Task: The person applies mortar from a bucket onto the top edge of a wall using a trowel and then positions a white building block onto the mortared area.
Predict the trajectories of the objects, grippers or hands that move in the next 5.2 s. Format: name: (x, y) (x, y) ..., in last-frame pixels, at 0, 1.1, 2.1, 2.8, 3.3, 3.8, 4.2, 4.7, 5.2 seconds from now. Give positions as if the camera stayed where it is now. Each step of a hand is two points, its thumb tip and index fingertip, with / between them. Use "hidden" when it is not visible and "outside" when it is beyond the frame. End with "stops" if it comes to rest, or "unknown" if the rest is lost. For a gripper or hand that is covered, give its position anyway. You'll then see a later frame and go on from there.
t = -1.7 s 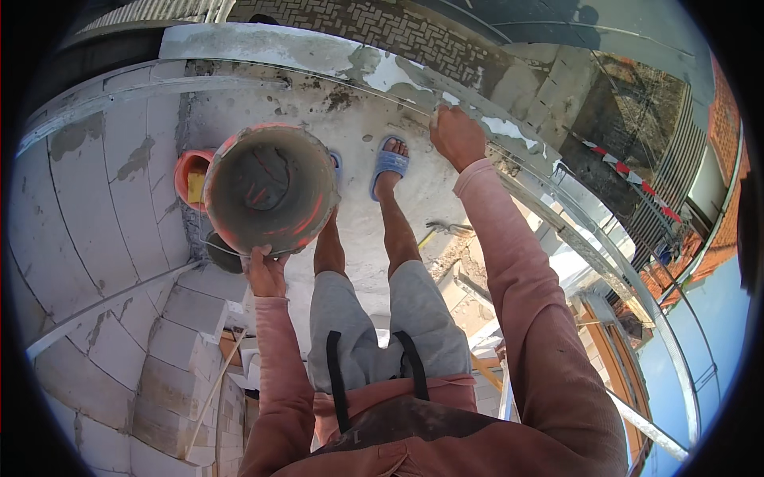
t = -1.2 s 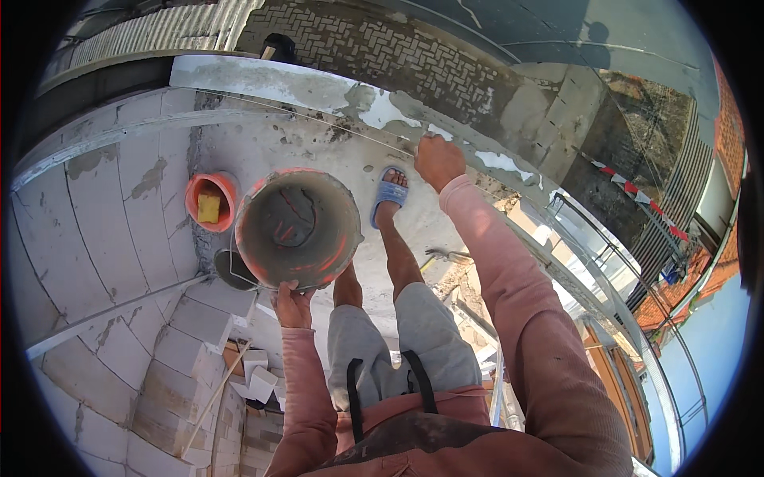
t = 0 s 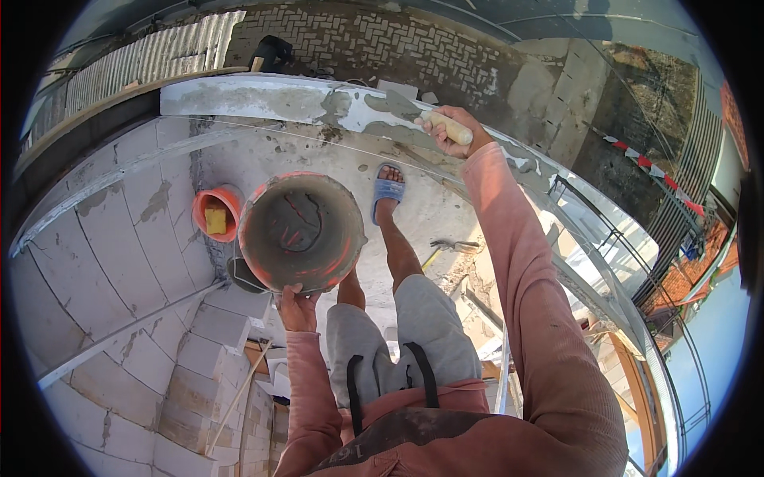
orange mortar-coated bucket: (301, 234) (277, 216) (315, 173) stops
large mortar-covered trowel: (418, 116) (389, 184) (337, 222) (310, 184) (310, 184) hidden hidden hidden hidden
left hand: (297, 282)/(292, 264) (265, 246)/(266, 237) (292, 183)/(287, 175) (264, 248)/(264, 240) (296, 248)/(315, 236) unknown
right hand: (436, 105)/(419, 117) (382, 208)/(385, 214) (341, 249)/(342, 249) (386, 291)/(380, 288) (386, 340)/(381, 334) (373, 371)/(366, 363) (359, 377)/(353, 367) (295, 364)/(291, 355) (294, 363)/(290, 355)

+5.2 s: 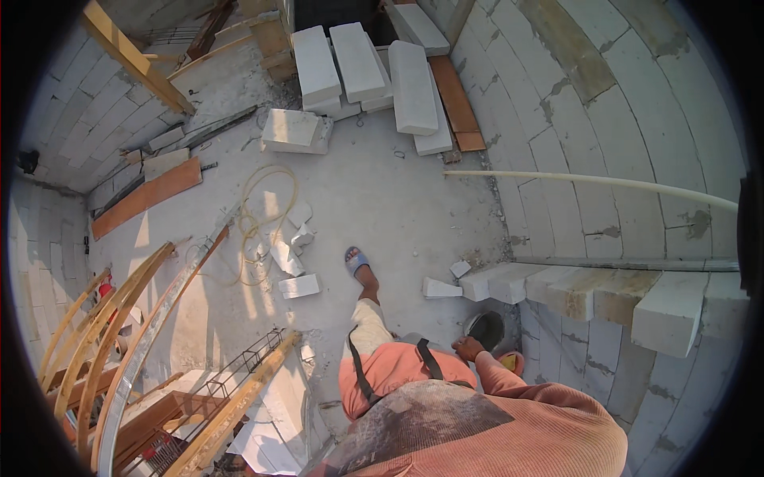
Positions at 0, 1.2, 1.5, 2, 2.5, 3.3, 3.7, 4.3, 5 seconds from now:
right hand: (452, 342)/(456, 340) (477, 217)/(473, 221) (442, 196)/(442, 199) (371, 113)/(374, 116) (209, 84)/(214, 86) (135, 148)/(139, 147) (102, 182)/(106, 180) (79, 276)/(82, 272) (100, 318)/(104, 316)

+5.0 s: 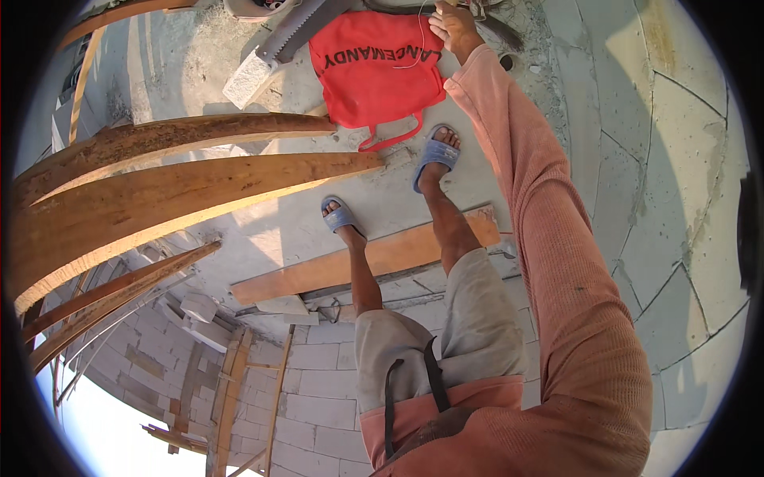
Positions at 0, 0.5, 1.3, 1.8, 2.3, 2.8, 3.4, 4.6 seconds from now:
pale steel trowel with wooden handle: (454, 6) (458, 21) (205, 429) (191, 420) (190, 396) (163, 383) (140, 354) (84, 290)
left hand: (338, 296)/(333, 285) (381, 377)/(380, 371) (207, 389)/(208, 376) (200, 388)/(202, 378) (201, 378)/(204, 370) (173, 367)/(173, 361) (152, 340)/(153, 337) (93, 280)/(96, 276)
right hand: outside/(434, 1) (499, 39)/(490, 50) (234, 412)/(233, 394) (203, 400)/(196, 387) (195, 381)/(198, 373) (168, 370)/(167, 361) (152, 346)/(150, 338) (85, 277)/(85, 272)

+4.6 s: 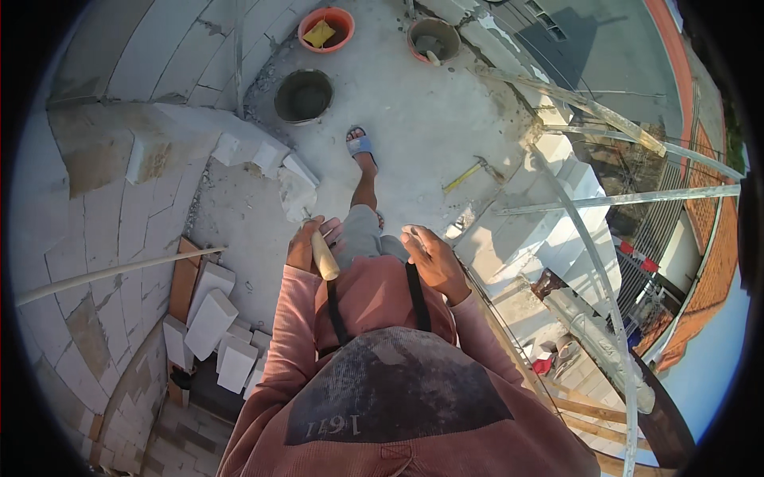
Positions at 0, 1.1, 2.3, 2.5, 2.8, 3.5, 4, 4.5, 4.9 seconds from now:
orange mortar-coated bucket: (433, 41) (433, 41) (433, 44) (431, 46) (429, 50) (413, 75) stops
large mortar-covered trowel: (431, 51) (444, 47) (481, 55) (477, 57) (467, 56) (430, 81) (420, 82) stops
pale steel trowel with wooden handle: (308, 219) (407, 79) (407, 60) (408, 66) (403, 66) (378, 113) (374, 101) (385, 134) (397, 101)
left hand: (316, 216)/(322, 215) (411, 61)/(401, 70) (421, 54)/(420, 61) (420, 57)/(420, 65) (418, 61)/(417, 69) (392, 104)/(389, 113) (383, 103)/(389, 109) (304, 138)/(295, 146) (326, 124)/(333, 134)
right hand: (407, 246)/(406, 229) (449, 59)/(449, 67) (484, 74)/(485, 84) (481, 75)/(484, 84) (475, 75)/(478, 85) (450, 89)/(457, 91) (394, 110)/(399, 112) (409, 145)/(411, 142) (414, 116)/(420, 117)

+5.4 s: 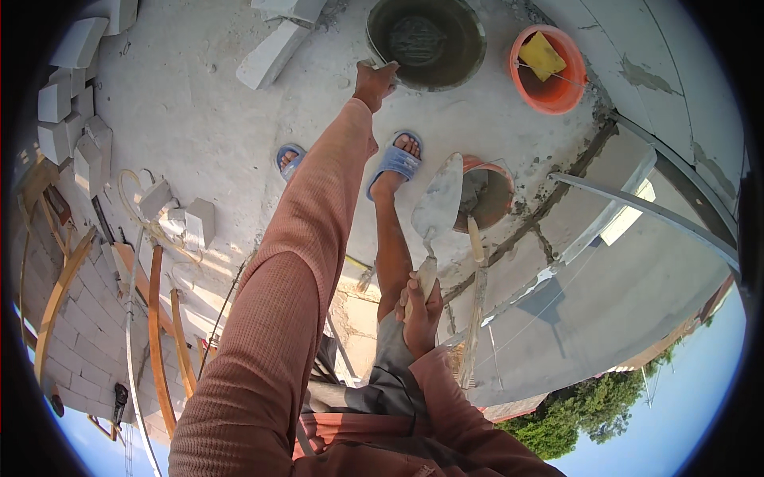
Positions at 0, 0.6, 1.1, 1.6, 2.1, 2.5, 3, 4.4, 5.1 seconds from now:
pale steel trowel with wooden handle: (434, 224) (361, 155) (165, 132) (271, 184) (209, 137) (207, 127) (204, 105) (238, 7) (238, 7)
black bucket: (426, 41) (268, 157) (154, 186) (197, 30) outside stops
left hand: (405, 60)/(391, 61) (257, 180)/(263, 195) (169, 212)/(180, 216) (191, 58)/(203, 64) (215, 121)/(244, 125) (218, 153)/(224, 152) (210, 134)/(215, 133) (125, 230)/(133, 227) (60, 125)/(63, 138)
right hand: (418, 277)/(416, 272) (350, 230)/(364, 217) (141, 184)/(164, 190) (247, 229)/(264, 238) (211, 160)/(227, 140) (467, 237)/(484, 236) (471, 260)/(482, 260) unknown

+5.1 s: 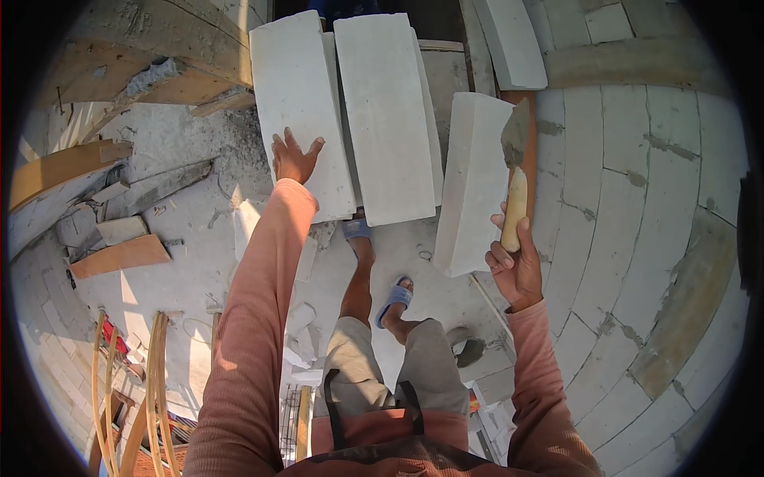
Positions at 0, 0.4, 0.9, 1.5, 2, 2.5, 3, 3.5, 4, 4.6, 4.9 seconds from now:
large mortar-covered trowel: (516, 165) (473, 47) (430, 4) (409, 8) hidden hidden hidden hidden hidden hidden hidden
left hand: (323, 136)/(285, 125) (315, 62)/(287, 57) (316, 67)/(288, 59) unknown
right hand: (530, 217)/(509, 202) (486, 57)/(476, 61) (425, 8)/(426, 15) (402, 12)/(403, 17) (448, 29)/(448, 33) (407, 342)/(407, 338) (358, 385)/(355, 379) (347, 414)/(341, 406) (350, 430)/(344, 421) (352, 466)/(349, 460) outside

